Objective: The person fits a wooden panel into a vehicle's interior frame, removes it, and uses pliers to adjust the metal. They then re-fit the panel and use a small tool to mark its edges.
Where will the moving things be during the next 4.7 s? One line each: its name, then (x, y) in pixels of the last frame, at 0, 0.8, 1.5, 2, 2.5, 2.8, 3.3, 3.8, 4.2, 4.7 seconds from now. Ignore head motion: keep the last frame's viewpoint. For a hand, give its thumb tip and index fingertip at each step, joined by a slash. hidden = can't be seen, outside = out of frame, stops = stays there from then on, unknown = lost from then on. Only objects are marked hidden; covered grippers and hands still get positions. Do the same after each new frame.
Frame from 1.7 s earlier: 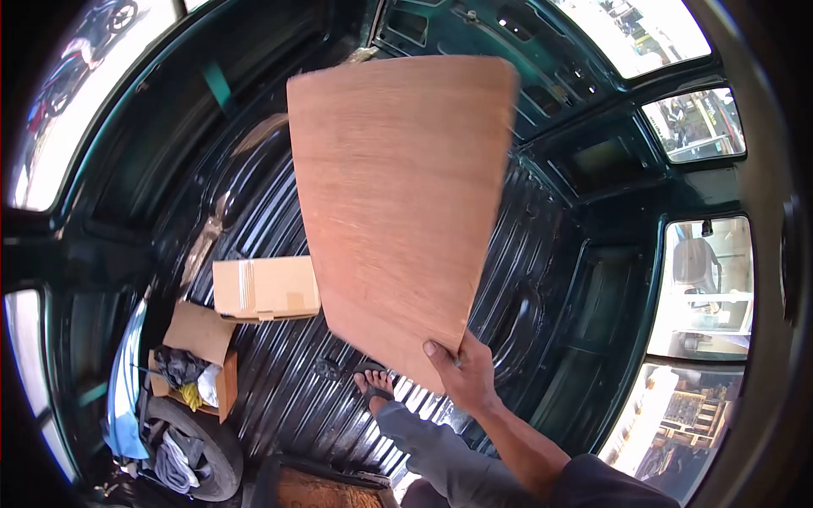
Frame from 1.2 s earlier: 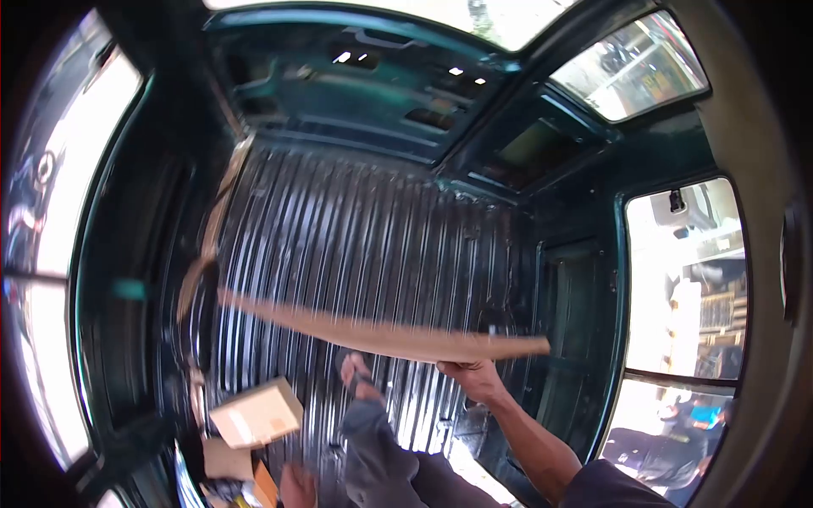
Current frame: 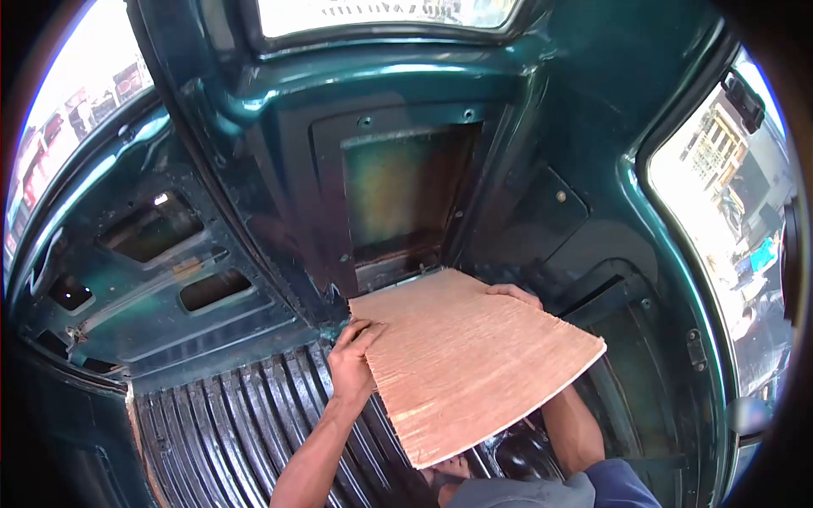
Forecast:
plywood panel: (467, 362) (397, 206) (341, 320) (299, 377) (314, 388) (318, 398) (322, 400) (327, 399) (364, 372) (360, 485)
left hand: (382, 345)/(384, 320) (351, 274)/(334, 271) (275, 368)/(279, 357) (251, 422)/(255, 422) (272, 424)/(275, 423) (278, 429)/(281, 431) (283, 431)/(285, 433) (283, 436)/(287, 437) (291, 402)/(293, 402) (354, 461)/(359, 435)
right hand: (498, 302)/(491, 293) (456, 245)/(467, 221) (459, 289)/(453, 292) (422, 272)/(430, 273) (425, 269)/(427, 275) (427, 269)/(431, 275) (430, 265)/(420, 278) (429, 285)/(420, 298) (433, 389)/(427, 403) (558, 497)/(562, 486)

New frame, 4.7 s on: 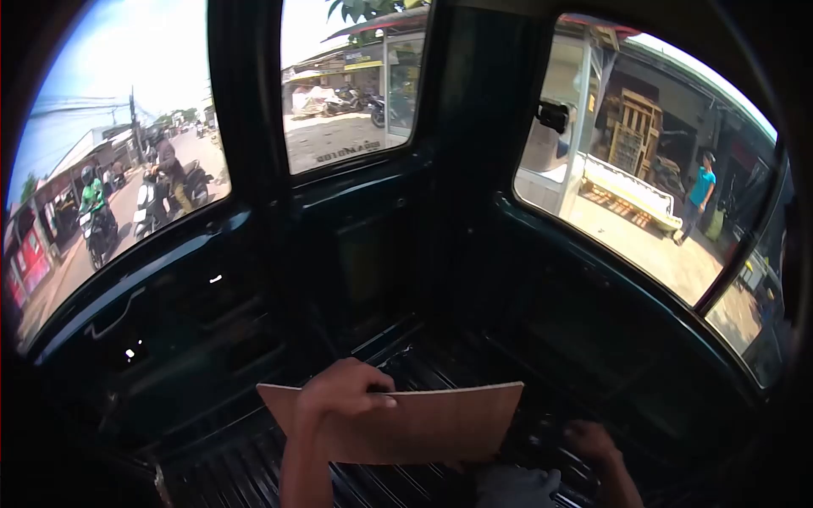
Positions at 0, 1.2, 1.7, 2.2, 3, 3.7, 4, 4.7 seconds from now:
plywood panel: (400, 425) (487, 375) (513, 352) (484, 376) (575, 396) (613, 415) (600, 357) (562, 347)
left hand: (391, 402)/(389, 390) (458, 364)/(458, 346) (493, 335)/(489, 319) (459, 358)/(460, 340) (515, 367)/(529, 351) (606, 367)/(602, 362) (558, 288)/(556, 290) (463, 255)/(472, 252)

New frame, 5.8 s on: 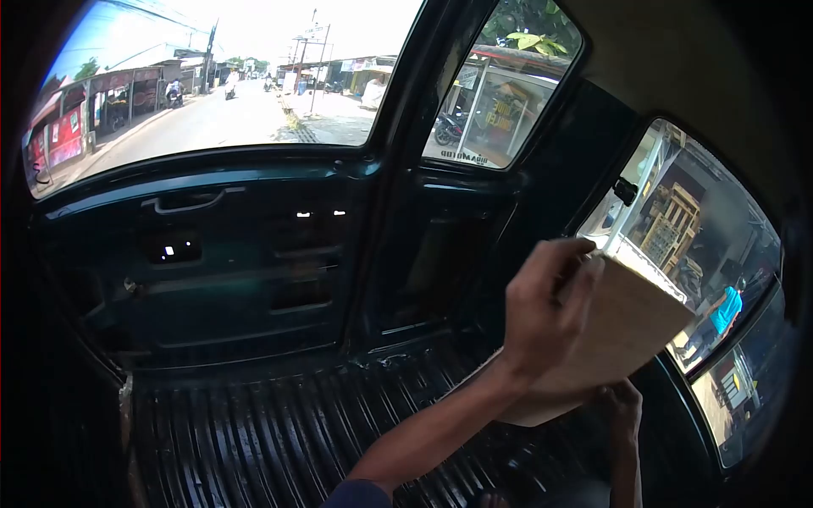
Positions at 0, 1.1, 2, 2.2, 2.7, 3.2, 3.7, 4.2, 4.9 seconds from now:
plywood panel: (591, 340) (452, 257) (459, 248) (460, 247) (452, 252) (448, 257) (443, 256) (442, 248) (438, 250)
left hand: (595, 263)/(588, 254) (437, 258)/(428, 230) (442, 267)/(437, 234) (446, 269)/(443, 236) (441, 272)/(431, 238) (429, 284)/(432, 257) (431, 282)/(445, 261) (425, 296)/(437, 269) (419, 299)/(430, 265)
right hand: (604, 384)/(601, 381) (474, 277)/(478, 270) (484, 265)/(483, 265) (486, 265)/(484, 266) (481, 265)/(481, 265) (480, 265)/(481, 264) (477, 266)/(480, 264) (455, 290)/(473, 269) (462, 296)/(478, 280)

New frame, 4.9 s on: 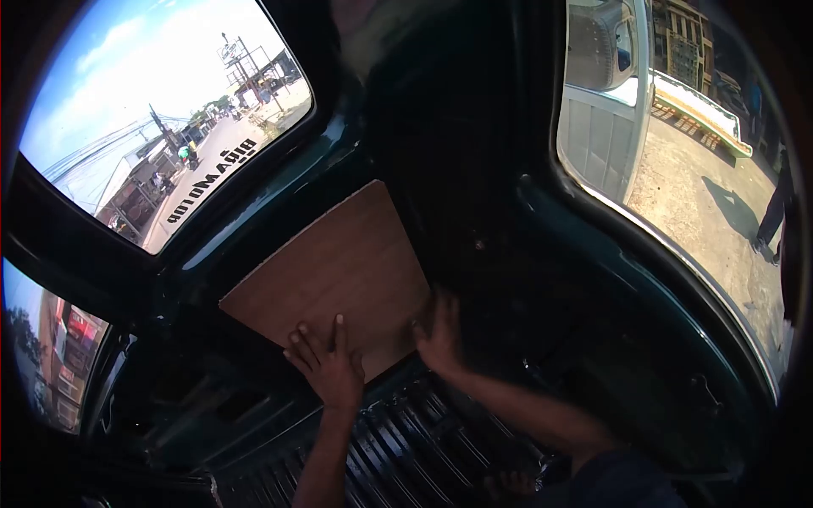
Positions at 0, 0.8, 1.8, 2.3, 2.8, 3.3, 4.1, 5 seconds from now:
right hand: (414, 326)/(433, 286) (415, 320)/(432, 282) (415, 319)/(428, 283) (414, 275)/(414, 254) (392, 189)/(392, 186) (388, 184)/(391, 182) (451, 458)/(449, 456) (465, 441)/(465, 435)

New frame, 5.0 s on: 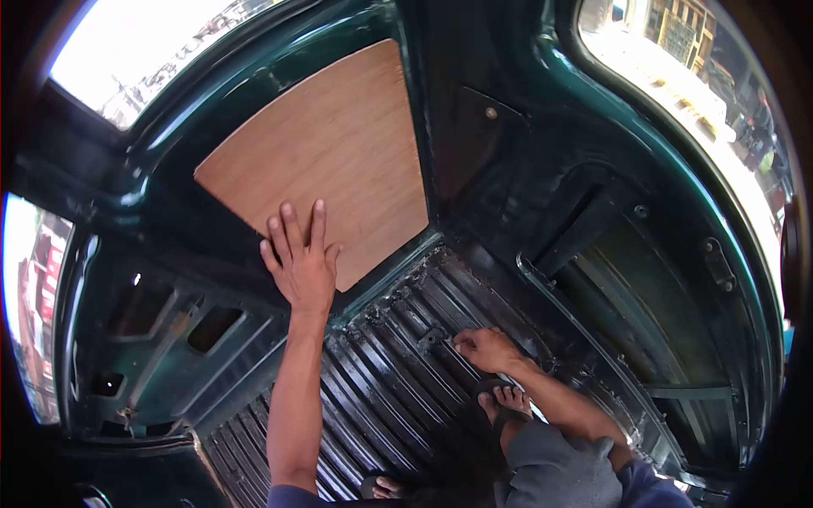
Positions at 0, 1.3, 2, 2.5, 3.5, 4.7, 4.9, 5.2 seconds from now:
plywood panel: (333, 168) (380, 204) (356, 191) (349, 177) (411, 289) (254, 448) (256, 445) (264, 435)
orange-handled pliers: hidden outside outside (616, 505) (516, 440) (421, 259) (420, 255) (424, 252)
left hand: (338, 247)/(317, 205) (314, 248)/(324, 217) (295, 229)/(311, 205) (292, 238)/(307, 203) (324, 307)/(309, 283) (230, 473)/(213, 474) (230, 471)/(214, 474) (228, 467)/(210, 467)
right hand: (461, 348)/(459, 342) outside (608, 505)/(626, 500) (518, 453)/(522, 439) (510, 430)/(498, 412) (426, 271)/(435, 269) (424, 268)/(431, 265) (425, 268)/(431, 257)

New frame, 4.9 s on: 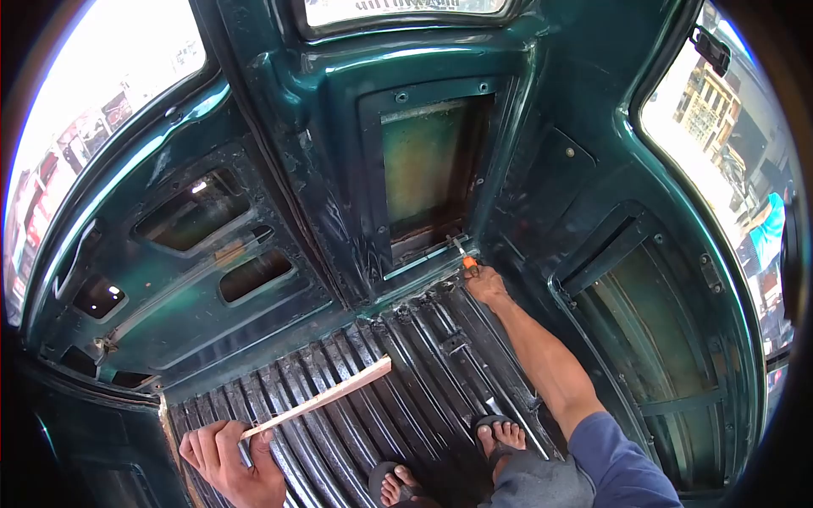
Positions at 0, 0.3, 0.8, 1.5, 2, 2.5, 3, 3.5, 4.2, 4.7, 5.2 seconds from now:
plywood panel: (309, 401) (318, 392) (322, 380) (326, 378) (329, 384) (506, 208) (459, 175) (441, 169) (429, 164) (447, 156) (448, 154)
orange-handled pliers: (467, 260) (468, 260) (470, 257) (490, 331) (511, 345) (508, 348) (505, 351) hidden hidden hidden hidden
left hand: (265, 432)/(239, 433) (262, 426)/(234, 424) (253, 413)/(224, 406) (252, 410)/(226, 406) (253, 419)/(230, 413) (433, 187)/(410, 154) (442, 122)/(433, 92) (414, 178)/(459, 136) (392, 185)/(422, 143) (394, 188)/(421, 142) (402, 185)/(423, 141)
right hand: (466, 273)/(469, 274) (464, 276)/(467, 269) (467, 273)/(473, 273) (493, 343)/(494, 341) (504, 372)/(511, 359) (480, 317)/(499, 288) (470, 253)/(472, 247) (458, 251)/(464, 245) (453, 244)/(456, 239) (489, 216)/(510, 187) (454, 204)/(475, 156)

